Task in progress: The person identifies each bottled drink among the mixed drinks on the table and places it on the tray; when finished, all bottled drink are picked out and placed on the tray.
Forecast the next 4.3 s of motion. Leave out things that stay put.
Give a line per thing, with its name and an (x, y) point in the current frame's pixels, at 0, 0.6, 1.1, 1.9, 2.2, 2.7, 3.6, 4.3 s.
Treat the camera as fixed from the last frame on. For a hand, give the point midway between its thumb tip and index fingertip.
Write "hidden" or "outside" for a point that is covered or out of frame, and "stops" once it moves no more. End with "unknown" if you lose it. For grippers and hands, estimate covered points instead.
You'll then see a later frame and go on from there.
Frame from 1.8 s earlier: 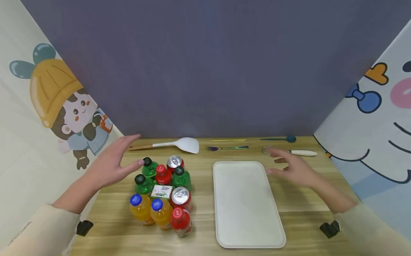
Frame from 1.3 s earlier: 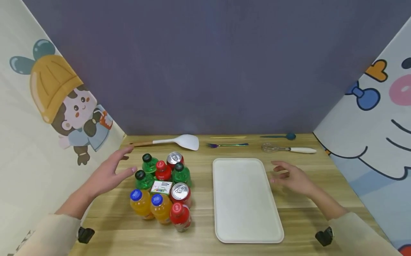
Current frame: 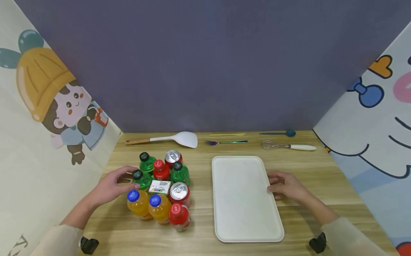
green soda bottle with black cap: (143, 181) (142, 181) (141, 181) (138, 181) (138, 181) (134, 182) (122, 148) (186, 137)
left hand: (140, 180) (139, 180) (139, 180) (136, 181) (136, 180) (127, 177) (110, 140) (185, 125)

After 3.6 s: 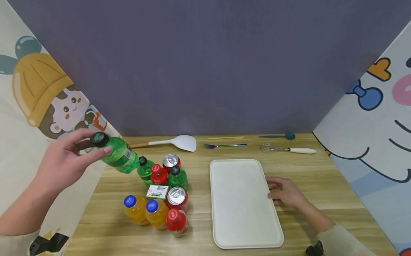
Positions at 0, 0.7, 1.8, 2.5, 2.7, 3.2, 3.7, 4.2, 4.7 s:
green soda bottle with black cap: (118, 153) (183, 141) (246, 148) (257, 157) (258, 160) stops
left hand: (106, 145) (182, 129) (255, 138) (267, 149) (268, 152) (269, 153) (269, 153) (265, 146) (247, 138)

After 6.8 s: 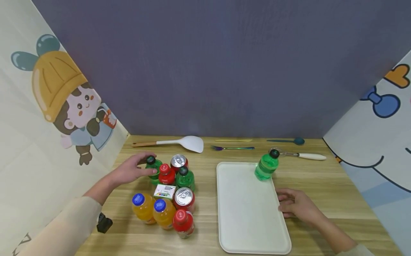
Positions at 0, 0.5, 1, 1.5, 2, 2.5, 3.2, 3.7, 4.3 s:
green soda bottle with black cap: (153, 169) (153, 169) (154, 169) (153, 168) (148, 160) (149, 139) (205, 134) (236, 141) (250, 154)
left hand: (157, 164) (157, 165) (157, 165) (156, 164) (147, 153) (147, 130) (208, 125) (242, 132) (259, 146)

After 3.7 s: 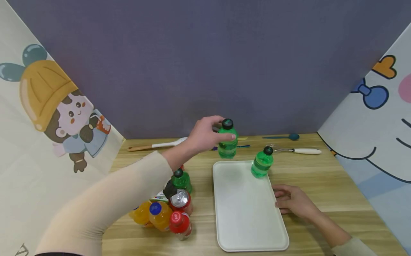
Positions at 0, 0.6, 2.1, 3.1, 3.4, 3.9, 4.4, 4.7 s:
green soda bottle with black cap: (227, 140) (244, 152) (245, 164) stops
left hand: (234, 131) (253, 144) (252, 156) (222, 143) (201, 142) (173, 156) (162, 171) (163, 174)

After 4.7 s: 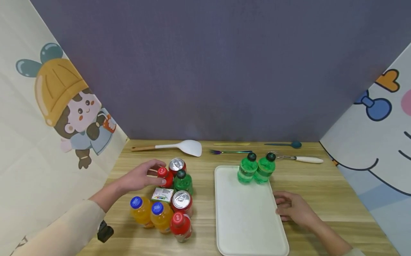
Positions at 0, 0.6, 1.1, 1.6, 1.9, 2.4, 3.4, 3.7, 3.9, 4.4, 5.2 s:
red cola bottle with red cap: (165, 178) (165, 177) (165, 177) (160, 173) (154, 171) (148, 155) (188, 146) (200, 150) (209, 154) (225, 160) (229, 166)
left hand: (166, 175) (169, 178) (168, 177) (161, 172) (154, 167) (145, 149) (188, 140) (201, 144) (212, 148) (229, 156) (235, 163)

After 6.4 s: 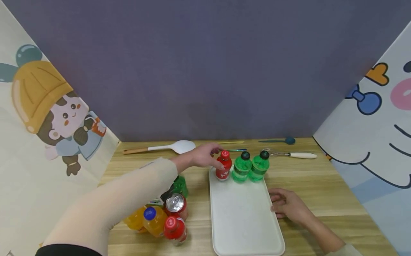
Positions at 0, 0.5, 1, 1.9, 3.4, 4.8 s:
orange juice bottle with blue cap: (136, 220) (136, 220) (136, 220) (136, 220) (132, 217) (114, 194)
left hand: (226, 159) (212, 153) (182, 155) (141, 193) (134, 214) (113, 187)

